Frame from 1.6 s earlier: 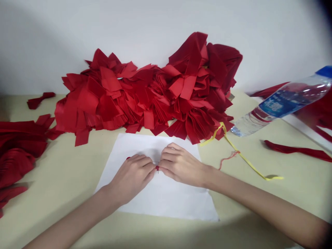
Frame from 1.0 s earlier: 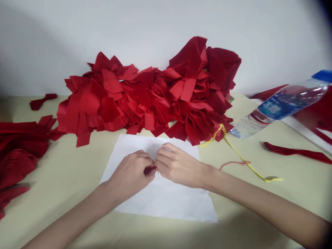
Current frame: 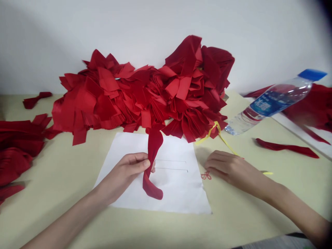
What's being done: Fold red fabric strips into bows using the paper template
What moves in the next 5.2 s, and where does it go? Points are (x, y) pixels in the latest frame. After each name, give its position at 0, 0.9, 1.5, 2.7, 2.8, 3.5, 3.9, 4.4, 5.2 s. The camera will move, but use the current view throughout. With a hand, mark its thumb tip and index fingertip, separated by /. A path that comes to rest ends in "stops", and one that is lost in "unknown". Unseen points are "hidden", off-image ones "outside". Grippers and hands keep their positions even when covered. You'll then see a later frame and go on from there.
thin red thread: (206, 175) (206, 175) (207, 176) (217, 172) (217, 171) (168, 158) (215, 172) (215, 170) (211, 170)
left hand: (152, 160)/(152, 171) (151, 162)/(151, 171) (153, 163)/(155, 172) (149, 160)/(154, 163) (146, 157)/(152, 161) (147, 159)/(153, 163) (151, 161)/(149, 169) (150, 161)/(153, 165) (154, 165)/(152, 170)
right hand: (209, 167)/(209, 172) (218, 168)/(213, 171) (214, 172)/(212, 173) (160, 157)/(157, 164) (161, 161)/(162, 171) (174, 152)/(173, 155) (153, 159)/(150, 161) (159, 159)/(161, 167) (154, 166)/(157, 170)

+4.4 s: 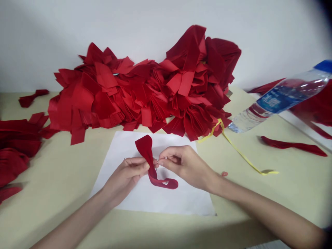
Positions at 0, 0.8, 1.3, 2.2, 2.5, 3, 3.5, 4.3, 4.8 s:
red fabric bow strip: (151, 165) (153, 165) (153, 165) (156, 167) (155, 166) (156, 177) (162, 199) (188, 225) (154, 180)
left hand: (151, 162)/(155, 167) (156, 166)/(154, 172) (155, 167)/(154, 171) (157, 171)/(155, 167) (158, 171)/(156, 173) (156, 171)/(161, 173) (160, 191)/(164, 201) outside/(177, 248) (156, 174)/(157, 181)
right hand: (161, 160)/(163, 168) (156, 167)/(159, 172) (158, 167)/(162, 173) (163, 170)/(166, 174) (160, 169)/(162, 174) (164, 162)/(166, 169) (165, 183)/(163, 183) (171, 211)/(168, 214) (176, 180)/(175, 188)

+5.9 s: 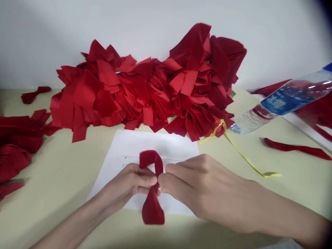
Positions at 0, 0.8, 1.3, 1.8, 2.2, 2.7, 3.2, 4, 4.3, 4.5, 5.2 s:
red fabric bow strip: (157, 183) (161, 225) (158, 185) (181, 229) (154, 179) (157, 182) (153, 181) (159, 187) (161, 189) (163, 195) (164, 192)
thin red thread: hidden hidden (170, 182) hidden hidden hidden hidden (176, 182) (179, 188) (180, 192) (189, 181)
left hand: (160, 182)/(159, 187) (168, 224)/(167, 216) (160, 180)/(161, 183) outside/(172, 234) (156, 176)/(157, 179) (157, 178)/(161, 181) (153, 174)/(155, 178) (156, 181)/(161, 180) (160, 183)/(162, 188) (165, 191)/(164, 195) (169, 190)/(165, 200)
right hand: (177, 183)/(177, 191) (161, 197)/(160, 201) (178, 180)/(179, 186) (164, 201)/(161, 209) (180, 183)/(177, 187) (174, 173)/(168, 182) (183, 172)/(161, 157) (200, 168)/(203, 177) (181, 171)/(186, 184) (186, 171)/(194, 183) (202, 150)/(215, 160)

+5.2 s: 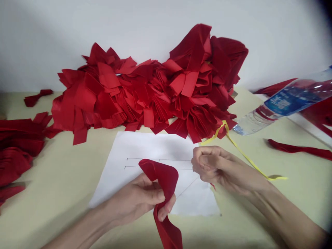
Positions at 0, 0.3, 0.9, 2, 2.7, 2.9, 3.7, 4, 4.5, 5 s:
red fabric bow strip: (164, 198) (161, 194) (153, 182) (157, 185) (175, 235) (167, 222) (156, 179) (157, 184) (154, 183) (170, 212)
thin red thread: (189, 186) (193, 172) (199, 151) stops
left hand: (169, 196)/(165, 206) (164, 190)/(163, 200) (155, 175)/(155, 181) (158, 178)/(162, 180) (168, 239)/(169, 206) (164, 220)/(161, 205) (154, 173)/(138, 177) (151, 183)/(143, 193) (156, 172)/(138, 177) (175, 213)/(170, 205)
right hand: (204, 153)/(216, 164) (205, 153)/(197, 155) (195, 141)/(186, 120) (163, 178)/(166, 181) (175, 215)/(176, 215) (167, 211)/(176, 214) (166, 178)/(168, 188) (163, 189)/(161, 197) (171, 179)/(170, 189) (158, 190)/(160, 195)

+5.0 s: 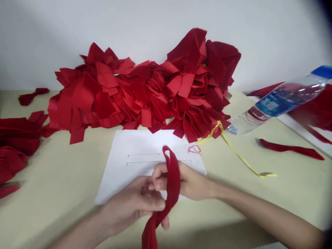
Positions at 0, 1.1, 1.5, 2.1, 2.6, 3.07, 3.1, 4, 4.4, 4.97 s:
red fabric bow strip: (165, 206) (160, 167) (157, 164) (160, 176) (162, 173) (159, 175) (159, 175) (160, 173) (158, 167) (158, 160)
left hand: (170, 206)/(166, 200) (154, 171)/(155, 159) (142, 156)/(139, 157) (149, 161)/(146, 164) (158, 174)/(158, 173) (156, 171)/(154, 183) (156, 171)/(155, 182) (156, 177)/(153, 166) (146, 161)/(147, 162) (140, 157)/(139, 152)
right hand: (155, 186)/(156, 190) (161, 177)/(163, 177) (170, 169)/(171, 171) (164, 195)/(159, 181) (165, 173)/(156, 184) (166, 173)/(162, 185) (166, 173)/(162, 185) (164, 180)/(165, 175) (168, 179)/(167, 170) (176, 163)/(176, 163)

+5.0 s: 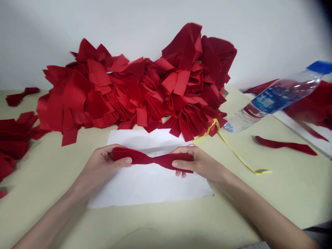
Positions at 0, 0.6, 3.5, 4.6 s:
red fabric bow strip: (153, 160) (154, 165) (141, 167) (145, 166)
red fabric bow strip: (285, 145) (285, 145) (224, 152) (152, 186)
left hand: (134, 158)/(133, 153) (134, 166)/(135, 165) (140, 165)/(137, 167) (146, 187)/(149, 186)
right hand: (172, 163)/(171, 162) (171, 159)/(174, 160) (223, 170)/(215, 163) (165, 180)/(162, 185)

